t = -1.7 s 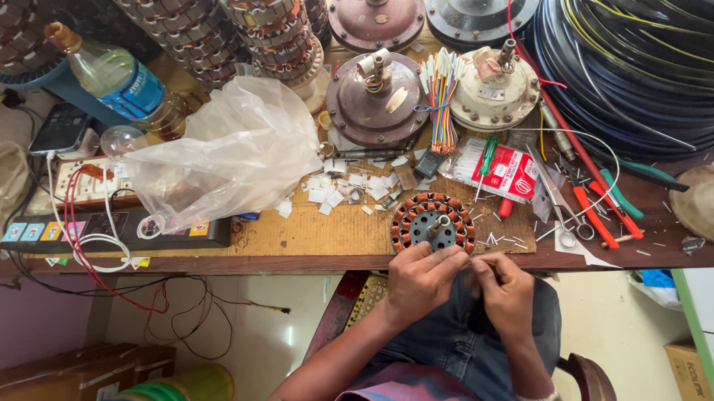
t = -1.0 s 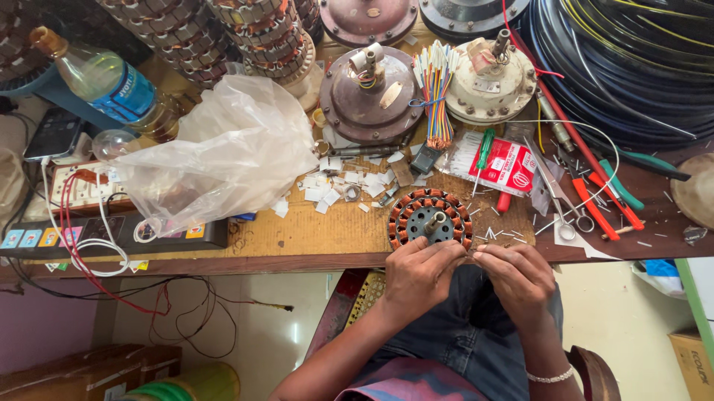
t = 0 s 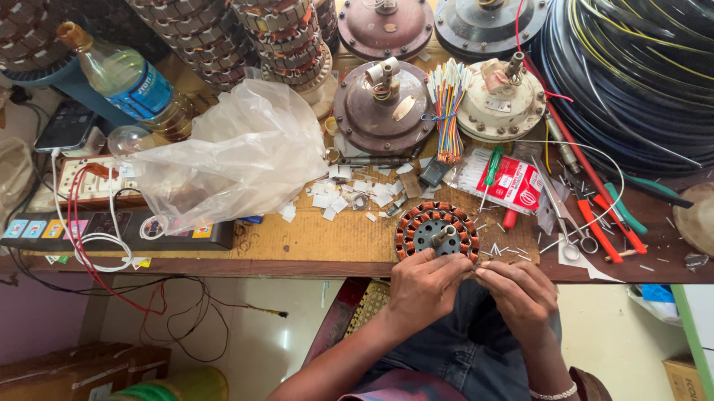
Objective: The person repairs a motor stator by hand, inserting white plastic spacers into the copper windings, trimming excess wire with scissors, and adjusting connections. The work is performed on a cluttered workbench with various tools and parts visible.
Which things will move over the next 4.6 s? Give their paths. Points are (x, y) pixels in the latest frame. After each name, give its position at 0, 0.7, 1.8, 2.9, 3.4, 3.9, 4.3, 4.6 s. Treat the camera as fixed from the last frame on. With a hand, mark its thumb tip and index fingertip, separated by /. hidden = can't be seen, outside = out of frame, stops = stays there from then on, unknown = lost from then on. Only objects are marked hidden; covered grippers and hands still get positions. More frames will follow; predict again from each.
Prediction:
steel scissors: (563, 218) (563, 218) (587, 227) (524, 346) (422, 311) (413, 309) (408, 318) (412, 312)
left hand: (464, 274)/(468, 265) (450, 267)/(463, 257) (399, 251)/(377, 219) (411, 290)/(424, 295) (403, 313)/(415, 319) stops
right hand: (478, 279)/(482, 268) (506, 272)/(513, 274) (608, 228)/(617, 233) (517, 346)/(519, 334) (442, 311)/(433, 304) (435, 316)/(425, 308) (435, 317)/(425, 308) (436, 311)/(425, 304)

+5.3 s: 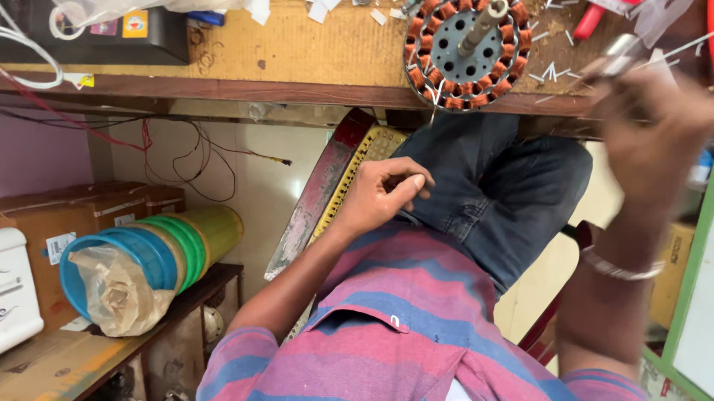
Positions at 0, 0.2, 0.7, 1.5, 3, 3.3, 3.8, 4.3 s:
copper-wound motor stator: (466, 48) (466, 48) (471, 37) (475, 33) (470, 64) stops
steel scissors: (616, 58) (631, 43) (670, 5) outside stops
translucent plastic bag: (134, 9) (134, 9) (134, 9) (134, 9) (134, 9) (134, 9) (134, 9) outside
left hand: (418, 178)/(427, 180) (380, 124)/(379, 102) (433, 111)/outside (462, 108)/(450, 25) (399, 161)/(351, 98) (394, 162)/(346, 101) unknown
right hand: (601, 85)/(596, 79) (658, 29)/(675, 1) (479, 113)/(532, 19) (571, 75)/(569, 70) (548, 139)/(548, 139) (555, 145)/(547, 152) (567, 131)/(561, 141) (542, 139)/(537, 148)

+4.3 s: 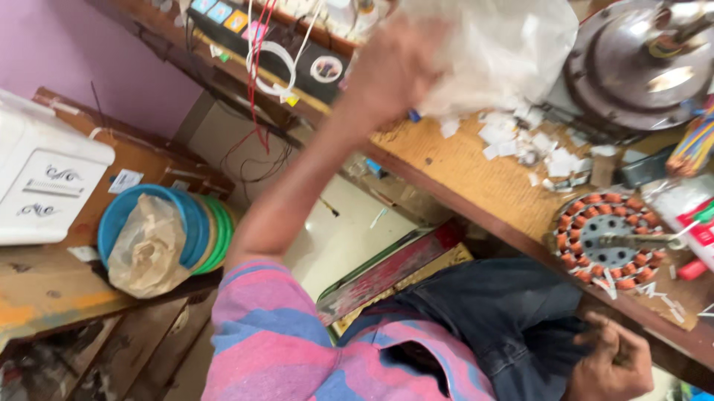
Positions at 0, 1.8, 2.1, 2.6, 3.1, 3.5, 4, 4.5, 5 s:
translucent plastic bag: (496, 53) (438, 137) stops
red, yellow and blue lead wire set: hidden hidden hidden hidden hidden (562, 274) (469, 320) (519, 319) (512, 323)
right hand: (615, 327)/(604, 330) outside outside (673, 120)/outside outside (578, 328)/(607, 314) (499, 357)/(509, 352) (520, 354)/(519, 352) (551, 379)/(546, 386)

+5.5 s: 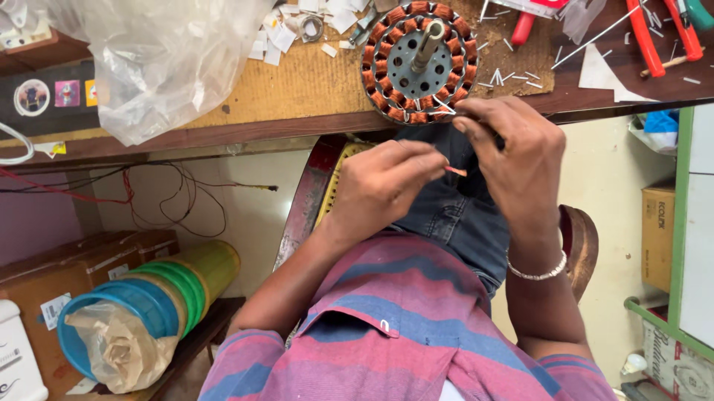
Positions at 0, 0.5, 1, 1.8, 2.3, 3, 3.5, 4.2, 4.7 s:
red, yellow and blue lead wire set: (446, 168) (465, 114) (468, 164) (452, 164) (452, 156) (444, 159) (440, 159) (435, 159) (446, 147)
left hand: (440, 172)/(443, 157) (451, 114)/(458, 95) (470, 96)/(475, 76) (463, 97)/(480, 79) (457, 98)/(478, 72) (461, 94)/(480, 72) (471, 102)/(475, 81) (476, 97)/(474, 78) (472, 93)/(473, 80)
right hand: (455, 117)/(463, 100) (488, 125)/(487, 124) (512, 85)/(509, 89) (507, 94)/(508, 95) (478, 103)/(487, 97) (493, 73)/(501, 70) (495, 78)/(507, 75) (480, 111)/(491, 107) (486, 71)/(498, 69)

